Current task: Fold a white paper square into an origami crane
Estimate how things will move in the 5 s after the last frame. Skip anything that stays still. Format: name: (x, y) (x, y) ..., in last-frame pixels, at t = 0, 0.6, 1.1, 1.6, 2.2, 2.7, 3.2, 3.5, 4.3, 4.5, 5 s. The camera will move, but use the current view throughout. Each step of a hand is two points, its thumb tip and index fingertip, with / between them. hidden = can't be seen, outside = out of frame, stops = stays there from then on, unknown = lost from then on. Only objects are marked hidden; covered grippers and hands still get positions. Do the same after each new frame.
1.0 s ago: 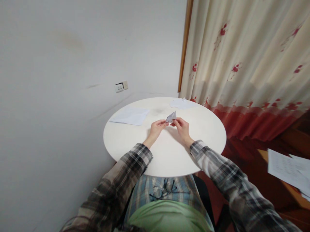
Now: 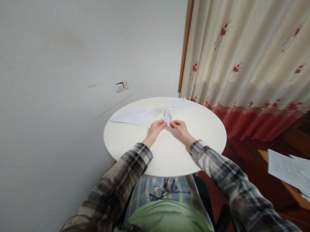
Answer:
white folded paper crane: (168, 117) (168, 117) (167, 118) (167, 119) (165, 119) (163, 122) (164, 127) (163, 127) (166, 120) stops
left hand: (168, 123)/(166, 124) (168, 124)/(164, 121) (169, 125)/(167, 126) (169, 126)/(166, 126) (169, 127)/(169, 122) (168, 124)/(169, 121) (166, 122)/(167, 120) (162, 119)/(164, 118) (167, 122)/(168, 122) (166, 122)/(168, 122) (167, 124)/(167, 124)
right hand: (170, 123)/(170, 125) (170, 124)/(172, 121) (170, 124)/(171, 123) (169, 125)/(170, 125) (168, 127)/(169, 127) (166, 130)/(168, 129) (166, 132)/(168, 130) (167, 132)/(169, 130) (168, 127)/(171, 127) (168, 126)/(171, 127) (169, 124)/(170, 124)

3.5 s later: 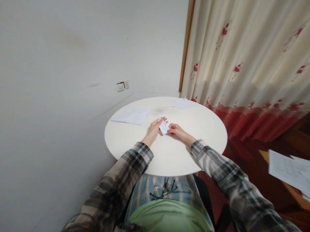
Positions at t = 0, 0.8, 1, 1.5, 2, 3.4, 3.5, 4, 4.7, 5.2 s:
white folded paper crane: (164, 127) (167, 120) (167, 119) (168, 121) (169, 121) (168, 125) (168, 125) (169, 130) stops
left hand: (163, 119)/(165, 118) (167, 122)/(168, 122) (167, 122)/(168, 122) (168, 124)/(168, 124) (166, 122)/(166, 122) (165, 121)/(165, 122) (164, 120)/(165, 122) (168, 125)/(167, 123) (167, 124)/(166, 124) (168, 125)/(167, 127)
right hand: (167, 132)/(169, 130) (168, 127)/(171, 127) (168, 126)/(172, 126) (170, 124)/(170, 124) (171, 122)/(170, 123) (171, 123)/(172, 122) (171, 123)/(172, 122) (172, 123)/(174, 122) (170, 125)/(172, 124) (169, 126)/(171, 125)

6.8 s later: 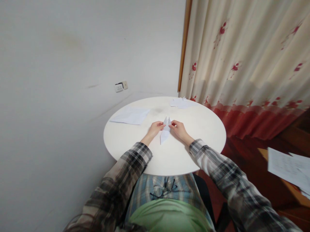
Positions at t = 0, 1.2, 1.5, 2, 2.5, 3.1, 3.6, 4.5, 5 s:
white folded paper crane: (165, 130) (167, 121) (168, 120) (167, 120) (168, 121) (165, 123) (165, 123) (166, 121) (167, 120)
left hand: (167, 125)/(165, 125) (164, 121)/(162, 123) (164, 119)/(163, 119) (163, 119)/(164, 117) (166, 123)/(164, 121) (167, 122)/(162, 123) (166, 124)/(162, 124) (165, 121)/(163, 120) (165, 122)/(164, 120)
right hand: (170, 126)/(170, 127) (172, 122)/(173, 124) (174, 119)/(174, 120) (174, 120)/(174, 120) (173, 121)/(173, 120) (172, 123)/(171, 122) (172, 124)/(171, 122) (172, 122)/(172, 122) (172, 121)/(173, 122)

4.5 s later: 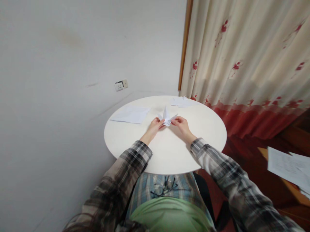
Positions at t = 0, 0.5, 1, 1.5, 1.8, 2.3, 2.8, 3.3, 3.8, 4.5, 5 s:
left hand: (166, 120)/(164, 119) (165, 121)/(164, 119) (167, 124)/(167, 122) (169, 126)/(169, 124) (169, 127)/(171, 124) (168, 127)/(170, 124) (169, 123)/(166, 124) (168, 124)/(166, 124) (168, 124)/(166, 124) (169, 124)/(168, 123) (165, 120)/(164, 120)

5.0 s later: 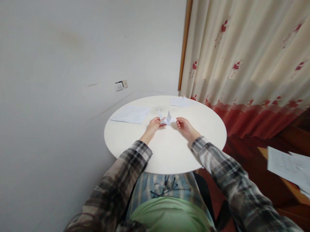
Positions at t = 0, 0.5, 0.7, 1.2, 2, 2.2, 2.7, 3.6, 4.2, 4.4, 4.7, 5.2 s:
right hand: (177, 120)/(178, 121) (171, 121)/(166, 130) (169, 123)/(164, 130) (168, 129)/(166, 127) (169, 126)/(166, 127) (170, 125)/(166, 128) (170, 128)/(168, 126) (171, 127)/(171, 124) (172, 126)/(172, 124) (172, 125)/(173, 123) (171, 127)/(172, 125) (170, 130)/(166, 128)

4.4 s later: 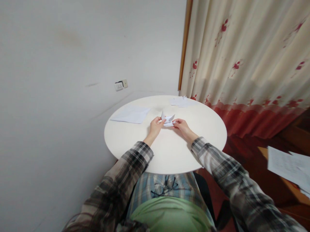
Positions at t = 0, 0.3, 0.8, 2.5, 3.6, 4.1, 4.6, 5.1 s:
right hand: (172, 125)/(173, 123) (171, 126)/(172, 125) (170, 130)/(167, 128) unknown

